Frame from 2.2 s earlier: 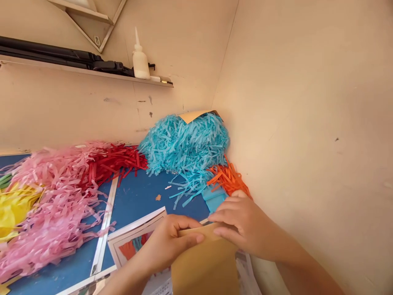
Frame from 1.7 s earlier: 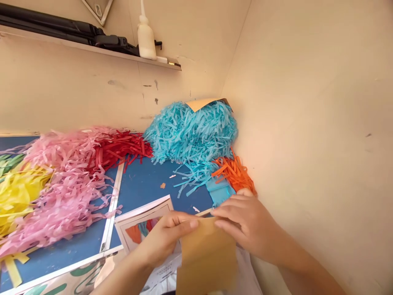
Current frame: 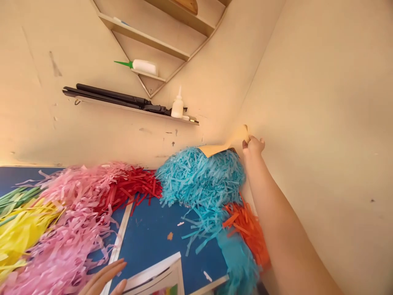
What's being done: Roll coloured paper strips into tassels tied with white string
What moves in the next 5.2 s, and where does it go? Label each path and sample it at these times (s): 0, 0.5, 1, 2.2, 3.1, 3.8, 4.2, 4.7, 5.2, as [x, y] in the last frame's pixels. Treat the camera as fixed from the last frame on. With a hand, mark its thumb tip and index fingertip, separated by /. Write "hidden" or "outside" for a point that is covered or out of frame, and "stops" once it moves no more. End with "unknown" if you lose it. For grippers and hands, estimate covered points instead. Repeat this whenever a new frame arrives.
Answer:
brown paper sheet: [238, 137] [223, 149] stops
tassel garland packet with printed card: outside outside outside outside [174, 281] [189, 270] [190, 272] [192, 278] outside
right hand: [249, 138]/[264, 138] [229, 154]/[248, 146] [180, 291]/[200, 239] [174, 258]/[203, 209] [190, 288]/[188, 281] [191, 270]/[185, 276] [192, 272]/[186, 276] [196, 282]/[196, 275] outside

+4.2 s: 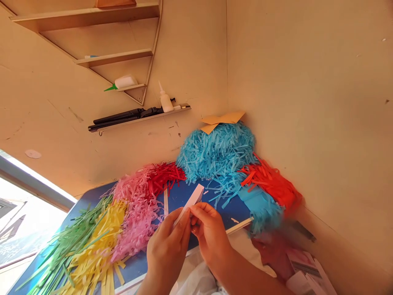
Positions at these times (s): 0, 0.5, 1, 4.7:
tassel garland packet with printed card: [192, 206] [192, 209] [194, 217] hidden
left hand: [185, 221]/[189, 210] [184, 223]/[189, 212] [186, 231]/[189, 220] outside
right hand: [192, 206]/[195, 211] [193, 209]/[202, 210] [191, 216]/[199, 221] outside

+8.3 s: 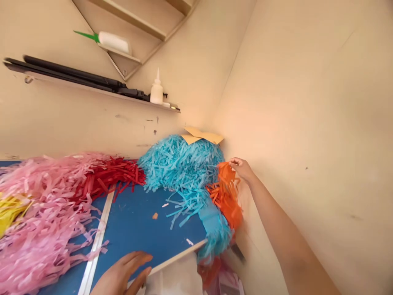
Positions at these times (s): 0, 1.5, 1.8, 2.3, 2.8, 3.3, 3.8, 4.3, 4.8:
orange fringed tissue paper strip: [228, 184] [139, 234] [144, 239] [138, 244] [136, 247] [138, 247] [139, 247] [144, 240] [139, 241]

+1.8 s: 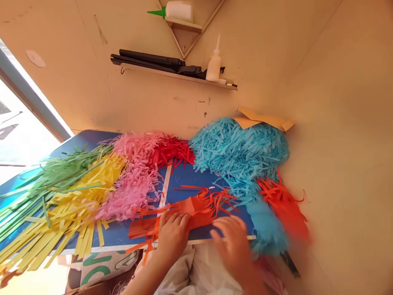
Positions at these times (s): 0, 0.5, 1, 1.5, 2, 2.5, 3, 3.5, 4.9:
left hand: [183, 222]/[190, 217] [184, 225]/[191, 220] [180, 225]/[186, 224] [179, 211]/[177, 215] [179, 210]/[176, 215] [183, 219]/[183, 222] [176, 217]/[183, 218] [180, 212]/[180, 217] [187, 216]/[187, 214]
right hand: [221, 228]/[220, 223] [203, 213]/[203, 202] [198, 226]/[194, 220] [199, 208]/[199, 212] [199, 208]/[200, 212] [207, 205]/[204, 203] [209, 214]/[200, 212] [200, 209]/[202, 212] [197, 210]/[197, 212]

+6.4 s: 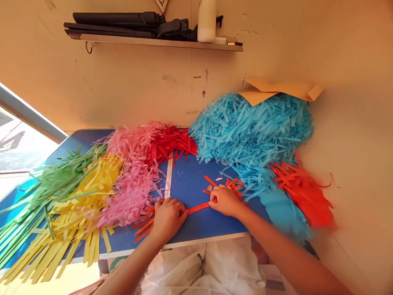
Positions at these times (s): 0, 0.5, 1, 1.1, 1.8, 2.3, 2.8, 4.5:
orange fringed tissue paper strip: [198, 208] [196, 208] [195, 207] [197, 207] [198, 208] [198, 206] [221, 272] [199, 247]
left hand: [185, 209]/[183, 214] [192, 211]/[193, 213] [191, 207]/[191, 212] [188, 208]/[190, 212] [187, 209]/[190, 209] [194, 209]/[197, 210] [202, 257]/[215, 263] [196, 242]/[199, 251]
right hand: [212, 201]/[214, 203] [200, 204]/[204, 209] [200, 205]/[203, 206] [205, 203]/[208, 205] [210, 200]/[212, 200] [201, 203]/[204, 208] [215, 268]/[214, 267] [230, 168]/[227, 168]

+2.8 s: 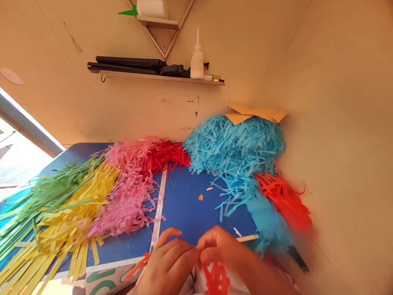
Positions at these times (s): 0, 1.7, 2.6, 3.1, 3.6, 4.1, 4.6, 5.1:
orange fringed tissue paper strip: [206, 264] [188, 249] [196, 281] [203, 263] [195, 269] [200, 270] [199, 274] outside
left hand: [190, 253]/[201, 256] [186, 242]/[188, 254] [201, 251]/[203, 261] [200, 257]/[207, 260] [207, 267]/[209, 268] [207, 267]/[211, 269] [209, 268]/[210, 274] [205, 274]/[202, 278]
right hand: [200, 257]/[200, 263] [220, 178]/[217, 178] [207, 250]/[205, 254] [205, 256]/[203, 255] [207, 264]/[210, 268] [214, 264]/[212, 268] [215, 268]/[212, 273] outside

